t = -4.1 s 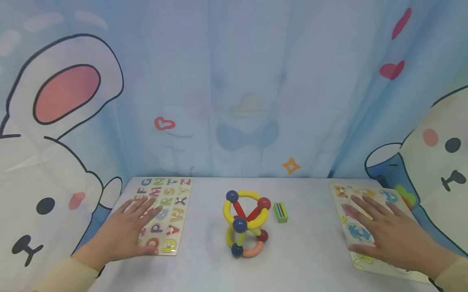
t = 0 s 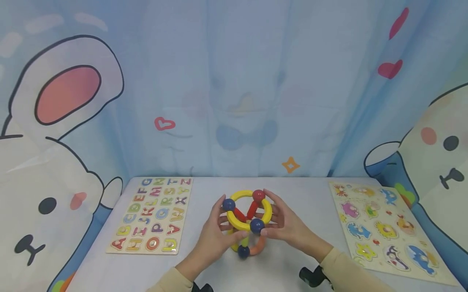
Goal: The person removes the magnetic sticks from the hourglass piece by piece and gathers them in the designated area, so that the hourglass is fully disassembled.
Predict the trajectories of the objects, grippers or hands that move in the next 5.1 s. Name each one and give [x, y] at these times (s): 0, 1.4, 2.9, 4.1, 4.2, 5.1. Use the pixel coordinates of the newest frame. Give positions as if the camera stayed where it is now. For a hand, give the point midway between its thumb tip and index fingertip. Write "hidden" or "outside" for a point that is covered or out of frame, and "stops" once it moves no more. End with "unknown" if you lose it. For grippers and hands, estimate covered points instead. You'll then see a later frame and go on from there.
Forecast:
yellow curved magnetic stick: [236, 223] [240, 227] [241, 228] [238, 236] [236, 239] [201, 257]
left hand: [249, 209] [264, 226] [263, 226] [259, 235] [258, 237] [227, 250]
right hand: [272, 206] [268, 224] stops

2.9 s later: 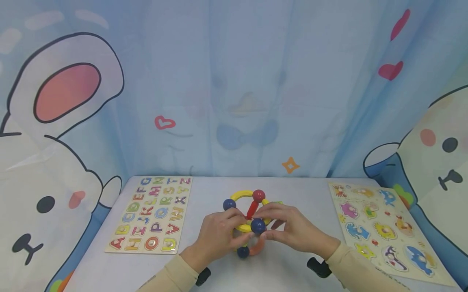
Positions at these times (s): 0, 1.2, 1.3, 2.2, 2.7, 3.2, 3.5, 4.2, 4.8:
yellow curved magnetic stick: [242, 228] [239, 237] [238, 240] [201, 258] [196, 257] [186, 255] [186, 251] stops
left hand: [263, 226] [259, 235] [258, 237] [227, 250] [218, 256] [209, 253] [220, 232] [253, 204] [248, 205]
right hand: [269, 225] [268, 224] [268, 224] [268, 224] [268, 223] [269, 223] [269, 221] [272, 211] [269, 208]

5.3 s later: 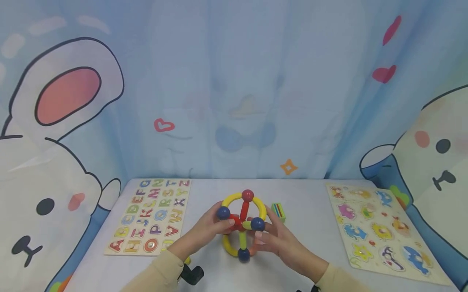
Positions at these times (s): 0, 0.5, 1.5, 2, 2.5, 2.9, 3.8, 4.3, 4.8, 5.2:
blue magnetic ball: [224, 213] [224, 214] [232, 219] [236, 222] [237, 224] [242, 225] [251, 227] stops
yellow curved magnetic stick: [231, 198] [230, 198] [227, 203] [226, 208] [225, 208] [225, 214] [233, 223] stops
red magnetic ball: [248, 195] [246, 194] [238, 192] [235, 193] [233, 194] [228, 197] [225, 204] stops
left hand: [245, 208] [244, 209] [244, 204] [243, 206] [247, 209] [248, 211] [252, 219] [252, 226] stops
right hand: [269, 212] [270, 207] [272, 205] [270, 204] [267, 207] [267, 203] [265, 219] [256, 228] stops

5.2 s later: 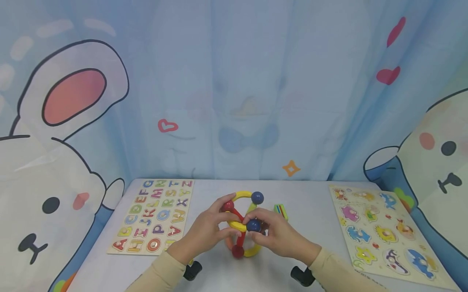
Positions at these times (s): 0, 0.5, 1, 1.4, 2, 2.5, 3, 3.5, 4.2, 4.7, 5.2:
blue magnetic ball: [254, 226] [258, 223] [276, 226] [299, 232] stops
yellow curved magnetic stick: [237, 225] [237, 226] [237, 226] [237, 226] [236, 227] [236, 227] [236, 228] [236, 228] [235, 229] [234, 233] [216, 245]
left hand: [254, 226] [254, 227] [254, 227] [253, 227] [253, 228] [253, 228] [253, 228] [254, 228] [253, 229] [253, 234] [237, 246]
right hand: [259, 226] [263, 223] [280, 225] [305, 230] [308, 232] [309, 233] [305, 216] [263, 194] stops

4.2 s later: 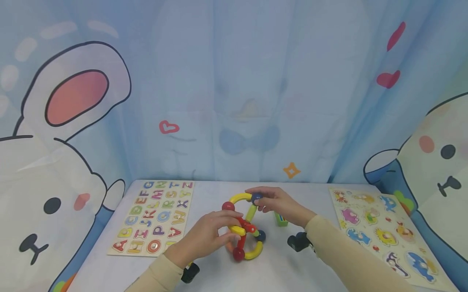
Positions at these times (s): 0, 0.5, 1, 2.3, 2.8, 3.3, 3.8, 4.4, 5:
yellow curved magnetic stick: [237, 230] [236, 235] [217, 247] [194, 246] [197, 257] stops
red magnetic ball: [228, 208] [228, 208] [228, 208] [228, 208] [228, 208] [228, 210] [226, 215] [228, 222] [236, 227]
left hand: [254, 231] [254, 236] [238, 248] [221, 244] [250, 206] [251, 208] [248, 210] stops
right hand: [263, 196] [263, 196] [263, 196] [263, 196] [264, 196] [271, 213] [265, 220] [261, 218] [262, 218]

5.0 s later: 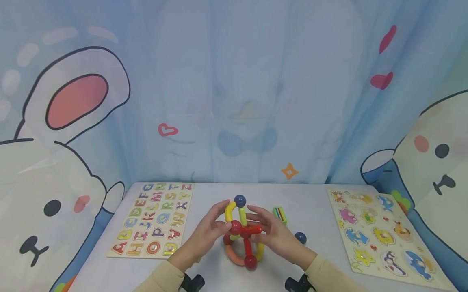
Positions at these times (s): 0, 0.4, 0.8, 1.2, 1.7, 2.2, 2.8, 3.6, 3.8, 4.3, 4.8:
red magnetic ball: [235, 227] [237, 228] [237, 229] [238, 230] [238, 231] [239, 232] [241, 233] [240, 232] [240, 232] [244, 228] [261, 218]
right hand: [260, 218] [260, 220] [260, 221] [260, 218] [258, 218] [264, 218] [249, 231] [248, 231] [249, 230] [252, 227] [266, 218]

